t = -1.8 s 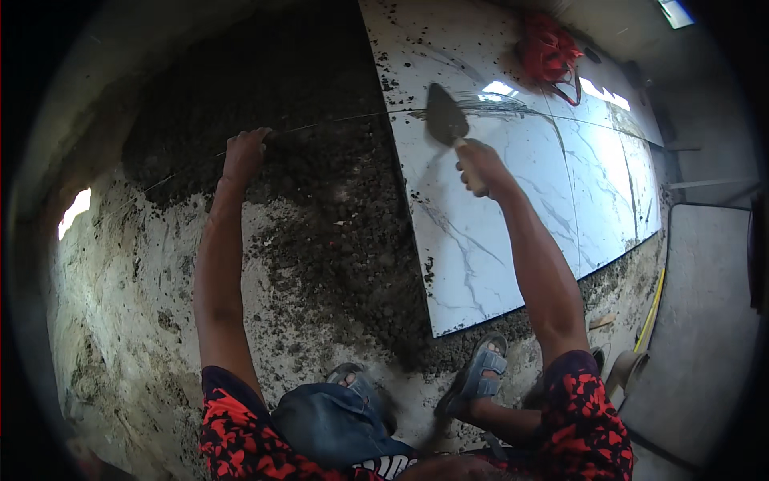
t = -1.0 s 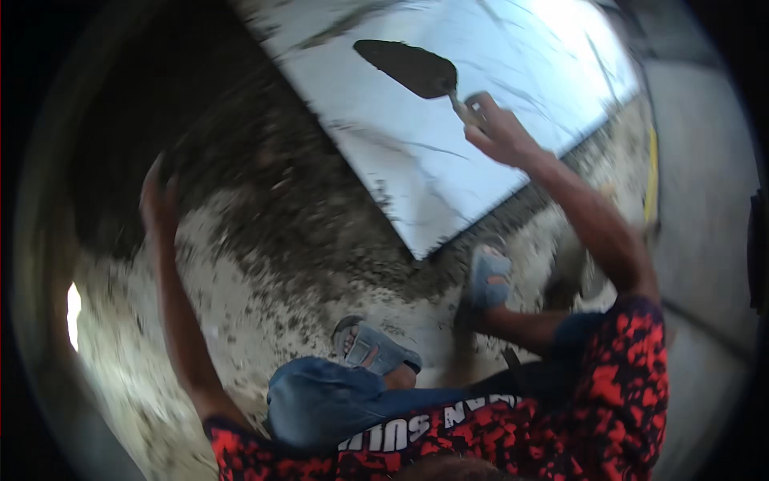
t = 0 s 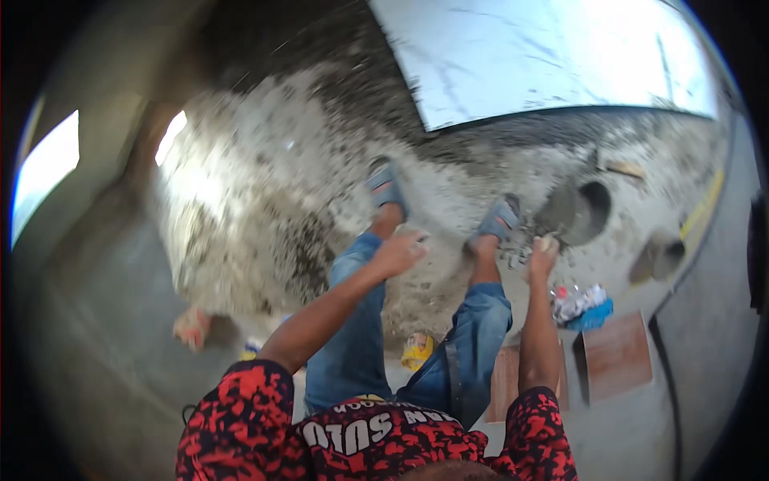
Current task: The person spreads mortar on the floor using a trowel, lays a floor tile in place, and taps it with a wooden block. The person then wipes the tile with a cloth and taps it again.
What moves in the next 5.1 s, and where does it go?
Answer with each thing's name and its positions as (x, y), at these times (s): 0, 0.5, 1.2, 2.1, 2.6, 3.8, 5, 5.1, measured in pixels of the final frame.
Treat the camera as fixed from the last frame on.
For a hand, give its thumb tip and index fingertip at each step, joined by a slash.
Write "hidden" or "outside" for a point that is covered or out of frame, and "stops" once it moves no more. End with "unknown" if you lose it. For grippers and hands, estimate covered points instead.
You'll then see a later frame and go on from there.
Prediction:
pointed trowel with wooden handle: (554, 222) (565, 146) (492, 145) (426, 166) (387, 107) (305, 118) (356, 182) (331, 179)
left hand: (421, 244)/(418, 232) (436, 297)/(432, 292) (420, 290)/(420, 281) (426, 304)/(429, 295) (423, 293)/(424, 281) (423, 291)/(423, 277) (430, 284)/(430, 270) (429, 282)/(429, 268)
right hand: (534, 231)/(545, 231) (539, 161)/(552, 162) (474, 173)/(487, 167) (390, 190)/(405, 185) (365, 137)/(381, 128) (304, 150)/(311, 135) (373, 197)/(373, 187) (349, 186)/(345, 178)

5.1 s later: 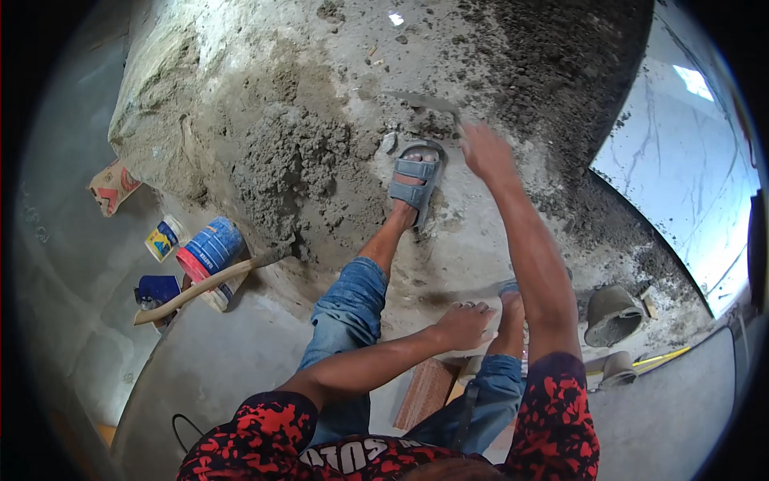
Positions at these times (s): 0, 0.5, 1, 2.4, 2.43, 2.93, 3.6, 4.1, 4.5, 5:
pointed trowel with wooden handle: (440, 108) (473, 173) (558, 232) (579, 346) (581, 348) (592, 337) (602, 346) stops
hammer with wooden handle: (650, 305) (650, 305) (650, 305) (650, 305) (650, 305) (650, 305) (650, 305) (650, 305) (651, 315) (653, 326)
left hand: (489, 333)/(491, 310) (483, 364)/(488, 341) (475, 351)/(478, 329) (498, 319)/(493, 298) (501, 324)/(495, 303) (547, 350)/(540, 331) (630, 191)/(656, 170) (638, 187)/(654, 180) (636, 192)/(652, 185) (628, 188)/(655, 182)
right hand: (465, 141)/(466, 127) (518, 180)/(506, 168) (563, 263)/(566, 253) (561, 360)/(561, 355) (563, 360)/(563, 356) (579, 357)/(578, 354) (652, 263)/(660, 260) (637, 272)/(649, 268) (644, 291)/(644, 288) (660, 339)/(669, 335)

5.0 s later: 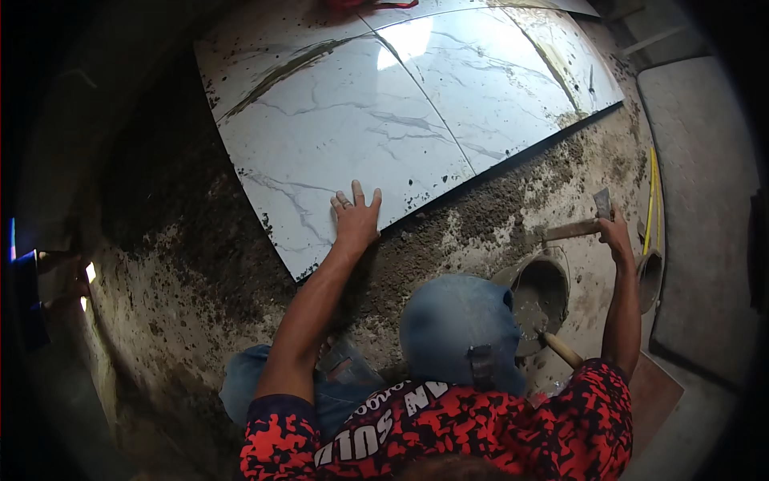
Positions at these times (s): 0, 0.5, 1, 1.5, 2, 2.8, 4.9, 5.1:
hammer with wooden handle: (579, 228) (580, 232) (523, 143) (446, 121) (407, 101) (405, 136) (379, 107) (361, 93)
right hand: (600, 219)/(605, 197) (601, 218)/(604, 203) (555, 139)/(558, 93) (458, 104)/(457, 62) (417, 87)/(416, 55) (424, 122)/(413, 79) (385, 84)/(380, 53) (381, 69)/(375, 39)

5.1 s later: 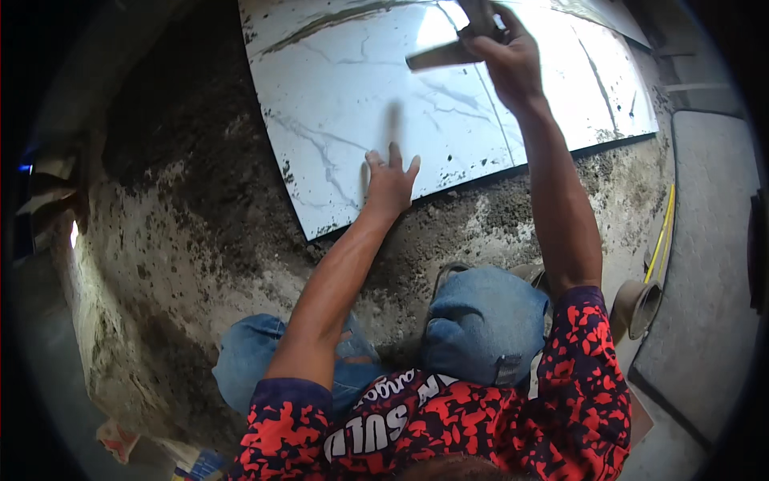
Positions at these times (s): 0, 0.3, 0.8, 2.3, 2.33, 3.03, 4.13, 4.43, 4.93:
hammer with wooden handle: (452, 53) (388, 57) (362, 67) (289, 49) (283, 47) (286, 38) (258, 48) (268, 52) (261, 37)
left hand: (408, 194)/(418, 153) (412, 177)/(422, 153) (419, 176)/(418, 145) (358, 154)/(340, 108) (357, 155)/(338, 110) (359, 150)/(340, 104) stops
right hand: (472, 37)/(471, 6) (403, 40)/(402, 8) (353, 52)/(355, 19) (274, 25)/outside (270, 25)/outside (280, 24)/outside (255, 39)/(257, 8) (259, 39)/(266, 11) (260, 29)/outside

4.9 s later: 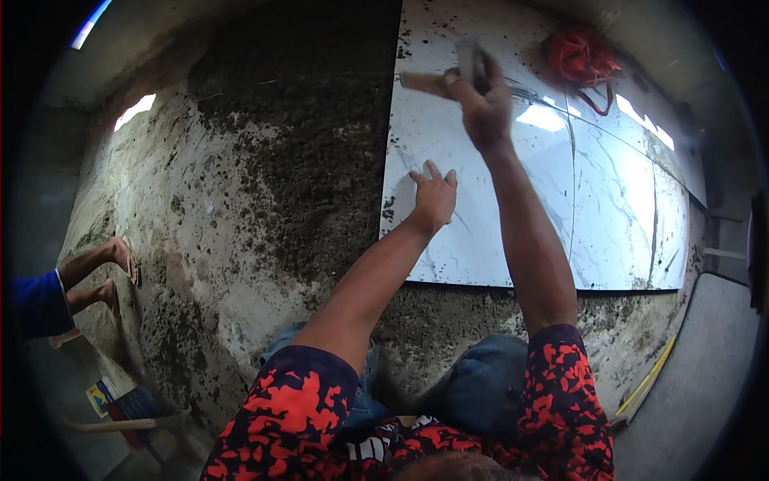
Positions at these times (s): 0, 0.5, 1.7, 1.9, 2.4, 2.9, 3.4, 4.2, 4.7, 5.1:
hammer with wooden handle: (439, 84) (437, 80) (431, 100) (445, 95) (468, 95) (516, 92) (567, 84) (584, 131) (579, 105) (595, 118)
left hand: (445, 216)/(450, 167) (444, 219)/(447, 169) (436, 222)/(439, 173) (443, 223)/(447, 172) (433, 218)/(437, 168) (461, 196)/(458, 147) (462, 193)/(457, 142) (464, 188)/(458, 138) stops
right hand: (446, 79)/(458, 50) (456, 67)/(463, 43) (443, 70)/(453, 55) (453, 73)/(468, 59) (478, 72)/(492, 55) (516, 90)/(521, 77) (568, 86)/(569, 78) (583, 136)/(589, 114) (578, 106)/(582, 98) (592, 117)/(607, 104)

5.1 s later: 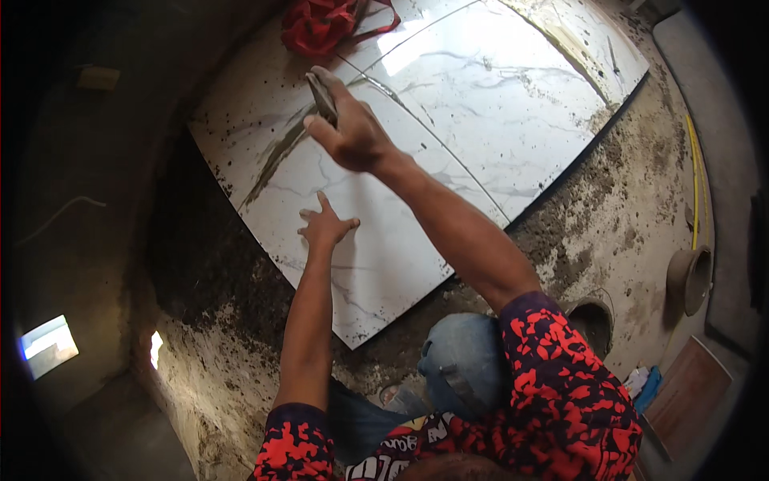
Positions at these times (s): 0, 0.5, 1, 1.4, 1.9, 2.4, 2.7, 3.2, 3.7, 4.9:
hammer with wooden handle: (324, 102) (398, 124) (425, 173) (419, 215) (419, 260) (429, 261) (370, 280) (295, 183) (283, 174) (315, 231)
left hand: (357, 221)/(318, 192) (364, 219)/(325, 189) (360, 220)/(323, 191) (359, 218)/(321, 191) (360, 213)/(323, 186) (360, 214)/(323, 191) (355, 228)/(328, 206) (361, 250)/(335, 228) (351, 230)/(342, 212) (351, 270)/(343, 267)
right hand: (311, 117)/(325, 64) (383, 113)/(386, 83) (408, 151)/(404, 113) (414, 217)/(411, 175) (421, 261)/(416, 206) (432, 271)/(425, 212) (372, 283)/(357, 222) (284, 147)/(284, 134) (257, 137)/(258, 125) (292, 192)/(291, 185)

